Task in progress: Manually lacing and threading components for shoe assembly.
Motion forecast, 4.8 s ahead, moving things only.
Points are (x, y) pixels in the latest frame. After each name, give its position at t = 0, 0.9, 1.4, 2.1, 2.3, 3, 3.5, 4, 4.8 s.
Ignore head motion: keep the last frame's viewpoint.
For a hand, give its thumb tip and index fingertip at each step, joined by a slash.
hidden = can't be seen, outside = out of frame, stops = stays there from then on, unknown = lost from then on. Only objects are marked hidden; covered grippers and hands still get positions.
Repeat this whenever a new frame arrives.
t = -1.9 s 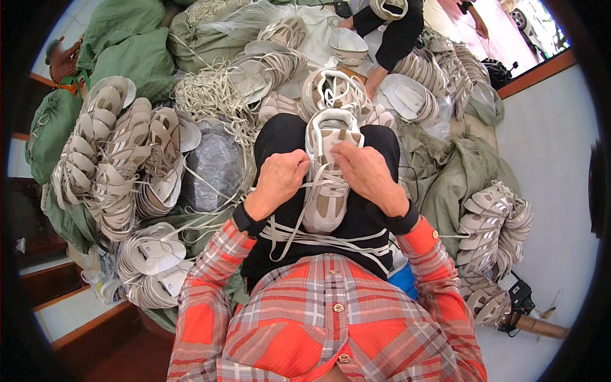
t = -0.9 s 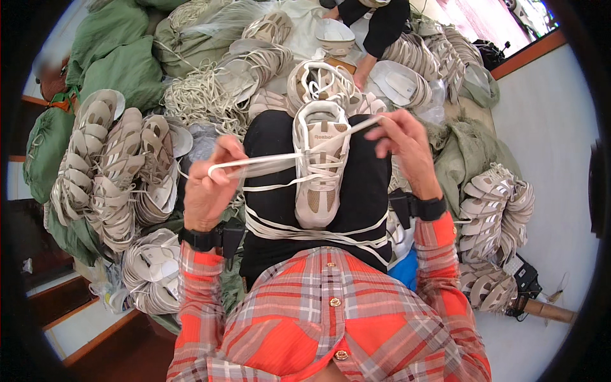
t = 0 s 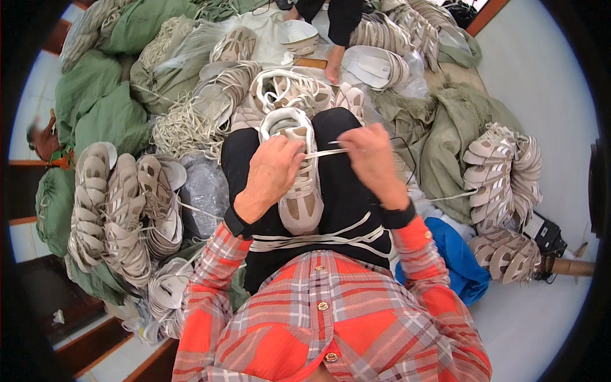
cream flat shoelace: (317, 155) (295, 165) (288, 167) (223, 180) (267, 195) (290, 173) (282, 156) (282, 156) (291, 169)
beige sneaker upper: (296, 174) (291, 174) (282, 174) (282, 174) (282, 174) (291, 172) stops
left hand: (300, 158)/(300, 149) (258, 125)/(254, 122) (244, 157)/(251, 162) (76, 190)/(79, 179) (213, 155)/(215, 146) (272, 154)/(268, 154) (214, 167)/(228, 177) (222, 174)/(223, 151) (270, 189)/(267, 179)
right hand: (350, 144)/(349, 141) (310, 163)/(313, 158) (328, 167)/(336, 160) (266, 184)/(267, 176) (271, 219)/(273, 214) (287, 150)/(285, 146) (329, 101)/(330, 99) (338, 97)/(335, 98) (366, 126)/(363, 121)

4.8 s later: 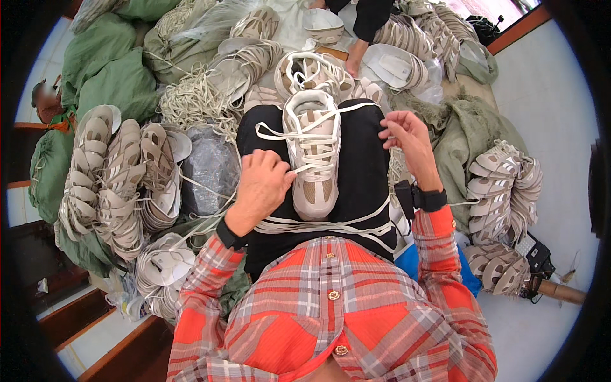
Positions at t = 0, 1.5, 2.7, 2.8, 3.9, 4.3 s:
cream flat shoelace: (311, 153) (263, 244) (312, 152) (312, 152) (322, 152) (322, 141)
left hand: (287, 171)/(285, 160) (138, 241)/(135, 233) (296, 170)/(291, 170) (296, 170)/(292, 171) (297, 172)/(291, 167) (321, 168)/(309, 176)
right hand: (389, 121)/(387, 116) (351, 233)/(352, 229) (312, 192)/(309, 167) (313, 193)/(309, 167) (416, 106)/(420, 104) (400, 94)/(385, 89)

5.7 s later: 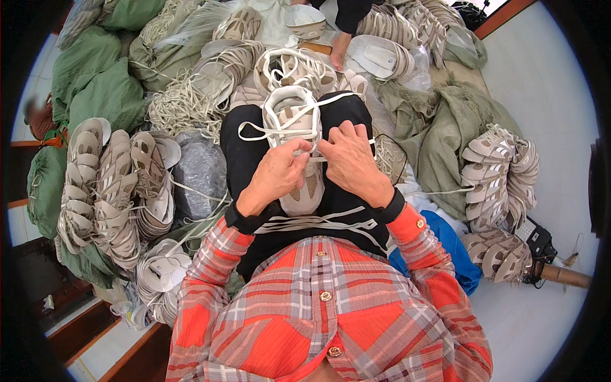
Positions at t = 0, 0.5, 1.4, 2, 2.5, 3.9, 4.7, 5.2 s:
cream flat shoelace: (307, 153) (314, 152) (292, 156) (291, 151) (288, 155) (300, 141) (317, 143) (381, 151)
left hand: (307, 158)/(310, 151) (303, 146)/(309, 146) (261, 166)/(259, 174) (51, 220)/(52, 221) (265, 157)/(269, 154) (298, 158)/(291, 151) (277, 166)/(284, 146) (359, 164)/(365, 160)
right hand: (331, 158)/(327, 151) (327, 149)/(326, 140) (316, 166)/(322, 160) (316, 142)/(313, 136) (297, 155)/(296, 150) (341, 93)/(340, 94) (537, 139)/(534, 135) unknown

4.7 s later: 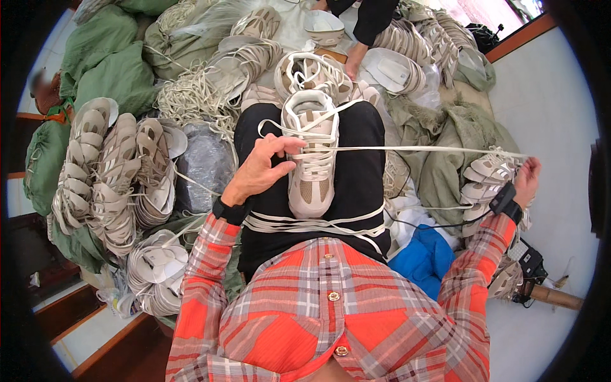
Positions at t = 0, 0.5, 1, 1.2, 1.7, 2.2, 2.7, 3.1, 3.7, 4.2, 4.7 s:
cream flat shoelace: (329, 148) (396, 162) (289, 147) (290, 153) (312, 146) (315, 148) (322, 146) (318, 145) (318, 149) (319, 154) (318, 148)
left hand: (291, 167)/(300, 148) (378, 172)/(384, 170) unknown

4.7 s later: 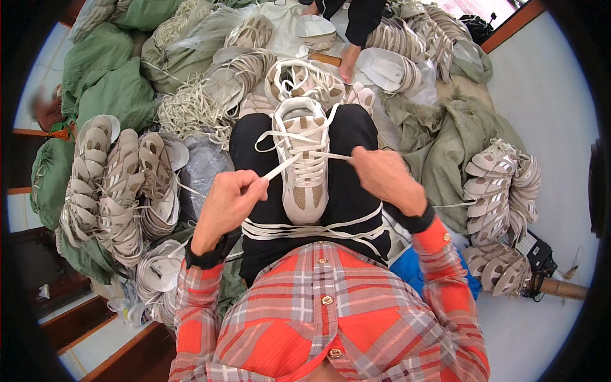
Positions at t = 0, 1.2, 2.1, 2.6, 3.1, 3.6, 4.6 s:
cream flat shoelace: (307, 156) (319, 155) (315, 158) (314, 161) (313, 164) (308, 156) (291, 147)
left hand: (269, 185)/(264, 193) (334, 182)/(334, 171) (306, 158)/(317, 143) (304, 154)/(316, 148) (311, 146)/(307, 147) (275, 140)/(279, 145) (81, 185)/(83, 183)
right hand: (356, 162)/(362, 162) (353, 149)/(351, 147) (330, 152)/(331, 149) (332, 150)/(335, 149) (329, 152)/(331, 151) (339, 170)/(343, 169) (315, 142)/(313, 134)

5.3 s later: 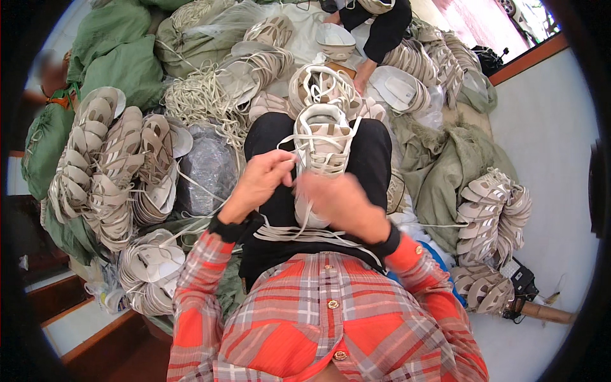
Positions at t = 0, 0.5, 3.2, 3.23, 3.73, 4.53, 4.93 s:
cream flat shoelace: (310, 158) (314, 160) (342, 162) (343, 163) (337, 160) (333, 149) (340, 154)
left hand: (289, 160)/(294, 163) (304, 146)/(303, 144) (332, 147)/(335, 138) (331, 146)/(334, 138) (338, 145)/(340, 137) (326, 128)/(321, 135) (316, 130)/(314, 137)
right hand: (307, 197)/(306, 188) (319, 150)/(315, 149) (363, 150)/(364, 148) (360, 150)/(362, 148) (353, 153)/(352, 151) (386, 159)/(386, 153) (394, 190)/(396, 189)

